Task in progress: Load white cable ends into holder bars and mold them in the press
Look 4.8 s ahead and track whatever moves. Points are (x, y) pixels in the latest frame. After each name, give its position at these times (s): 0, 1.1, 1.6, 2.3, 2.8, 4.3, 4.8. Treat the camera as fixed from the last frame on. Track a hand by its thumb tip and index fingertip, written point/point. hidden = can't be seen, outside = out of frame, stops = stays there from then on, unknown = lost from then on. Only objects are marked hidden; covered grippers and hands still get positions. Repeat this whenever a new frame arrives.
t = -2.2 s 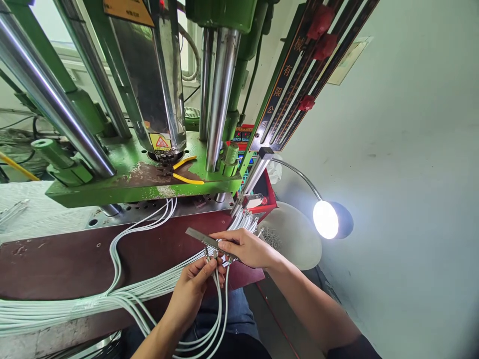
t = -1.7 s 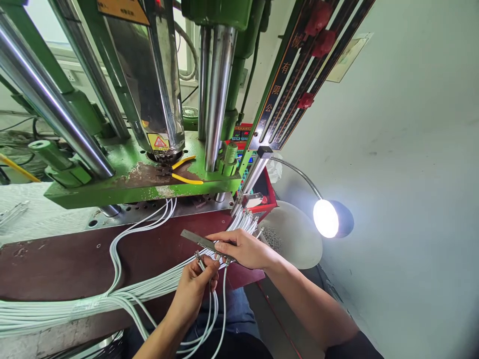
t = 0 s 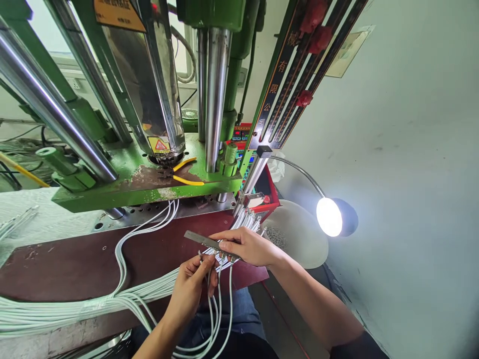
metal holder bar: (211, 244) (219, 243) (219, 243) (211, 244) (202, 232) (193, 236) (193, 236)
bunch of four white cables: (216, 327) (219, 330) (218, 330) (216, 329) (214, 309) (213, 271) (213, 271)
bunch of four white cables: (120, 251) (120, 251) (120, 251) (120, 251) (120, 251) (180, 224) (178, 221)
left hand: (216, 255)/(219, 268) (216, 260)/(221, 262) (213, 254)/(212, 270) (212, 250)/(207, 268) (193, 245)/(193, 247) (180, 195)/(184, 197) (180, 190)/(183, 192)
right hand: (219, 247)/(206, 241) (226, 245)/(214, 242) (227, 245)/(214, 238) (220, 248)/(208, 241) (208, 238)/(203, 234) unknown

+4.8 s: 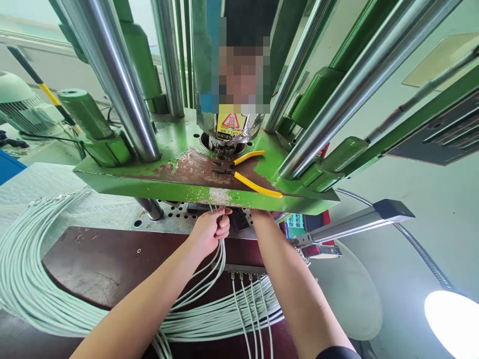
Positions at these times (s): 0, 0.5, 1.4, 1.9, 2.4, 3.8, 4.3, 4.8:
metal holder bar: (245, 269) (245, 269) (245, 269) (245, 269) (245, 269) (245, 269) (245, 269) (239, 281)
metal holder bar: hidden (212, 237) (200, 231) (208, 239) (200, 234) (205, 240) (206, 238) (214, 238)
bunch of four white cables: (254, 324) (254, 324) (254, 324) (254, 324) (254, 324) (254, 324) (254, 324) outside
bunch of four white cables: (220, 249) (217, 298) hidden hidden outside (67, 249) (140, 223) (166, 252)
left hand: (227, 209)/(230, 213) (229, 293)/(232, 300) unknown

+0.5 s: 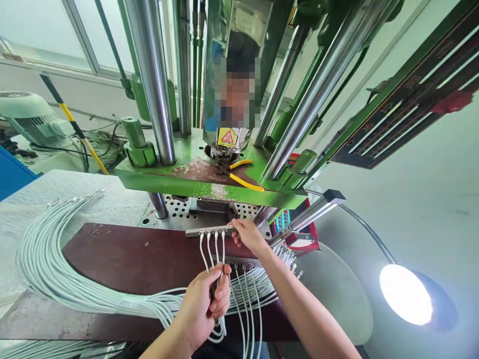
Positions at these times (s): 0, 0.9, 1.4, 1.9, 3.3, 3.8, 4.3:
metal holder bar: (212, 231) (202, 227) (208, 234) (203, 228) (206, 234) (207, 232) (213, 233)
bunch of four white cables: (249, 319) (249, 319) (249, 319) (249, 319) (249, 319) (249, 319) (248, 348)
bunch of four white cables: (216, 279) hidden hidden (274, 337) (112, 222) (152, 218) (173, 242)
right hand: (232, 221)/(227, 227) (216, 234)/(218, 233) (217, 241)/(217, 238) (213, 238)/(218, 235) (219, 241)/(220, 240) (219, 241)/(220, 240) (243, 262)/(239, 258)

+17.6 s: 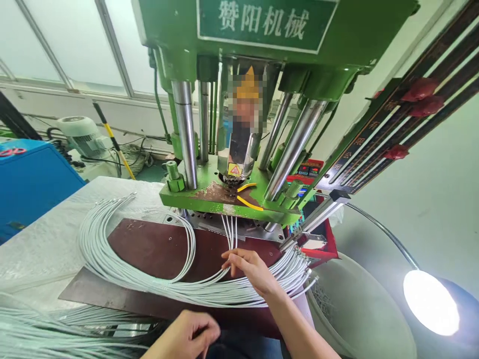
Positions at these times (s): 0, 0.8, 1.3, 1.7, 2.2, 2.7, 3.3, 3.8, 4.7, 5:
metal holder bar: hidden (226, 232) (230, 250) (231, 251) (232, 253) (245, 258) (251, 255) stops
bunch of four white cables: (225, 267) (190, 229) (185, 223) (188, 224) (191, 241) (218, 261) (223, 259) stops
right hand: (230, 255)/(224, 263) (227, 240)/(225, 234) (243, 256)/(239, 254) (243, 256)/(238, 252) (245, 259)/(240, 256) (255, 260)/(249, 255) (282, 291)/(276, 278) (255, 295)/(247, 288) (246, 272)/(245, 258) (254, 267)/(248, 260)

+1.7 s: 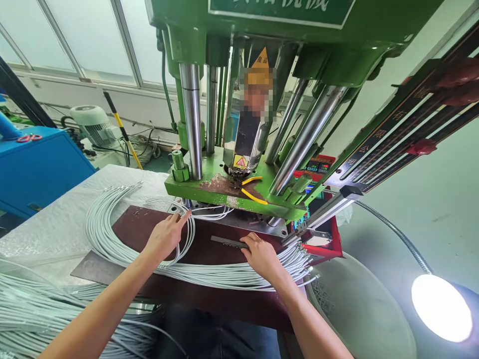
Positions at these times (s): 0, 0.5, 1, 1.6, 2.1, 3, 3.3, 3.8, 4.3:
metal holder bar: (233, 243) (233, 245) (246, 251) (253, 248) stops
bunch of four white cables: (192, 214) (194, 231) (219, 252) (224, 250) stops
bunch of four white cables: hidden hidden hidden hidden hidden (227, 254) (225, 255) (223, 270) (222, 271)
left hand: (178, 229)/(191, 214) (194, 232)/(197, 216) (221, 261)/(227, 244) (202, 292)/(217, 282) (205, 291)/(212, 286) (221, 257)/(211, 269) (221, 260)/(210, 268) (205, 280)/(202, 286) (211, 282)/(204, 282)
right hand: (245, 249)/(239, 245) (246, 252)/(241, 248) (257, 253)/(250, 249) (282, 285)/(277, 272) (255, 286)/(247, 280) (247, 265)/(247, 251) (255, 260)/(249, 252) (260, 262)/(253, 258) (252, 274)/(255, 276)

